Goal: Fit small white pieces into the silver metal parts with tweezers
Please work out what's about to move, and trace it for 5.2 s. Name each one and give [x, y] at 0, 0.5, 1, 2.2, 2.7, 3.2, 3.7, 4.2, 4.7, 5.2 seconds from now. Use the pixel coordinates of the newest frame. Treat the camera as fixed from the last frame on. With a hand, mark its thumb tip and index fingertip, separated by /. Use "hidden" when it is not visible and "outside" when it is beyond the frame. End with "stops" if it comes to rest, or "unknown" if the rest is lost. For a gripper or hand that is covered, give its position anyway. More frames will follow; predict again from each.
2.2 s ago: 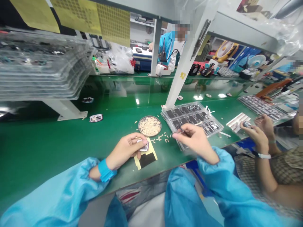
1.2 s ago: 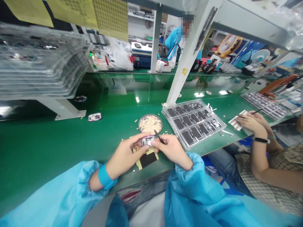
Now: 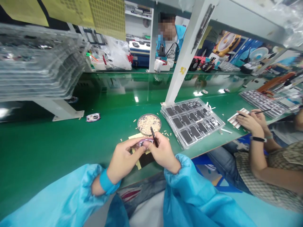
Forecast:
black tweezers: [154, 137] [160, 134] [154, 141] [169, 136] [172, 146] [173, 147] [179, 144] [161, 142] stops
silver metal casing: [144, 143] [145, 141] [141, 143] [101, 105] stops
silver metal casing: [93, 117] [93, 117] [93, 117] [104, 120] [145, 144] [145, 145] [150, 149] [135, 147] [137, 148] [138, 148]
left hand: [147, 145]/[149, 138] [146, 143]/[148, 136] [144, 143]/[148, 135] [112, 124]/[109, 118] [146, 151]/[151, 138] [148, 152]/[152, 138] [154, 156]/[155, 144] [142, 144]/[144, 140] [141, 147]/[146, 142] [141, 146]/[144, 144]
right hand: [144, 142]/[148, 143] [149, 139]/[150, 135] [148, 143]/[146, 141] [162, 139]/[160, 139] [160, 147]/[158, 145] [160, 148]/[159, 146] [165, 142]/[168, 141] [153, 147]/[156, 145] [152, 146]/[155, 145] [150, 149]/[152, 146]

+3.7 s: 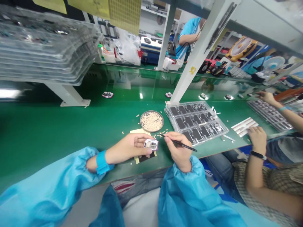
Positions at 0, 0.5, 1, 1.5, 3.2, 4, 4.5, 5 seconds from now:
black tweezers: [180, 144] [161, 140] [159, 140] [160, 141] [218, 112] [163, 143] [159, 139] [159, 136]
silver metal casing: [151, 144] [137, 141] [138, 142] [139, 142] [141, 132] [145, 138] [148, 137] [148, 136]
left hand: [153, 153]/[155, 141] [143, 139]/[145, 135] [141, 142]/[146, 138] [142, 141]/[144, 139] [146, 131]/[140, 127] [140, 130]/[145, 131] [146, 140]/[148, 132] [147, 142]/[148, 131]
right hand: [166, 140]/[169, 139] [154, 144]/[156, 142] [153, 142]/[156, 141] [151, 145]/[152, 142] [213, 116]/[217, 115] [155, 143]/[159, 137] [149, 140]/[157, 138] [149, 138]/[156, 137]

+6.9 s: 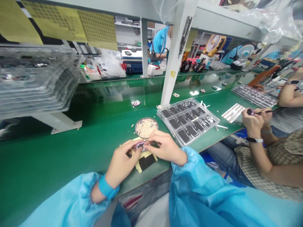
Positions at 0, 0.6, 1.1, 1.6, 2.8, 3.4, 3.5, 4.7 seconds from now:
black tweezers: [152, 143] [155, 133] [167, 139] [167, 137] [154, 144] [154, 144] [154, 145] [172, 146]
silver metal casing: [141, 146] [141, 147] [119, 124] [99, 109] stops
silver metal casing: [136, 103] [136, 103] [136, 103] [134, 102] [129, 151] [129, 151] [129, 151] [144, 145]
left hand: [142, 147]/[144, 141] [140, 146]/[143, 141] [119, 124]/[119, 119] [137, 107]/[132, 104] [137, 151]/[142, 145] [137, 150]/[141, 147] [137, 150]/[141, 147] [141, 148]/[141, 143]
right hand: [145, 146]/[145, 145] [147, 136]/[148, 136] [161, 137]/[157, 142] [161, 138]/[160, 142] [150, 146]/[151, 145] [146, 148]/[145, 146] [146, 148]/[144, 146] [171, 145]/[169, 154]

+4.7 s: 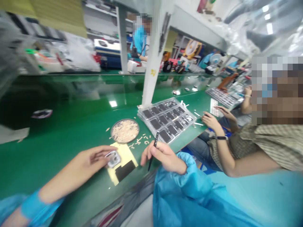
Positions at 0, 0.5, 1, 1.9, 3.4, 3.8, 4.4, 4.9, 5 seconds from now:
black tweezers: [153, 150] [191, 112] [190, 110] [135, 144] [133, 142] stops
silver metal casing: [113, 158] [115, 158] [116, 158] [121, 150] [123, 151] stops
right hand: [152, 149]/[150, 158] [191, 118]/[192, 116] [190, 114]/[191, 115] [123, 153]/[126, 157] [118, 157]/[124, 146] [118, 156]/[126, 147] [117, 157]/[126, 148] [115, 156]/[126, 153] [114, 156]/[125, 154]

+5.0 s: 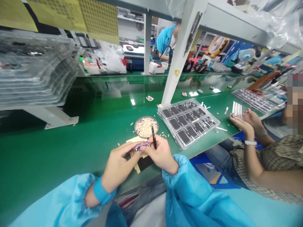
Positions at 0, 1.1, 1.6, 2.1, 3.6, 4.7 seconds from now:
black tweezers: [154, 137] [147, 135] [165, 141] [166, 136] [158, 145] [157, 146]
silver metal casing: [142, 146] [138, 144] [123, 104] [89, 111] stops
silver metal casing: [150, 98] [150, 98] [150, 98] [160, 93] [133, 150] [134, 149]
left hand: [143, 149]/[145, 143] [138, 144]/[140, 140] [117, 106]/[113, 104] [152, 100]/[145, 99] [138, 148]/[141, 145] [137, 151]/[142, 144]
right hand: [138, 148]/[146, 147] [145, 139]/[146, 138] [159, 140]/[158, 143] [162, 134]/[159, 140] [149, 149]/[148, 146] [147, 152]/[147, 149]

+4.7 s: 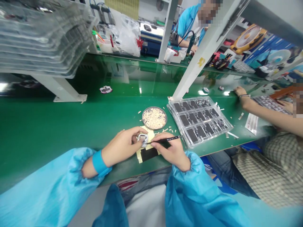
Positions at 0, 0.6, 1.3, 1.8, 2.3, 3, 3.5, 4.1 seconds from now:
black tweezers: [164, 140] [174, 141] [171, 147] [171, 136] [250, 117] [227, 125] [176, 145] [166, 135]
silver metal casing: [143, 139] [146, 139] [148, 145] [151, 148] [155, 144] [150, 144] [148, 141] [152, 137]
small circuit board: hidden hidden hidden hidden hidden [220, 125] [157, 148] [151, 137]
left hand: [142, 141]/[147, 135] [149, 140]/[151, 133] [151, 146]/[154, 138] [153, 147]/[156, 140] [154, 140]/[150, 136] [154, 142]/[150, 138] [152, 136]/[150, 132] [152, 142]/[152, 129]
right hand: [153, 144]/[153, 141] [160, 145]/[162, 143] [156, 146]/[156, 145] [158, 140]/[161, 136] [239, 115]/[228, 118] [219, 124]/[221, 127] [161, 148]/[159, 144] [154, 138]/[154, 141]

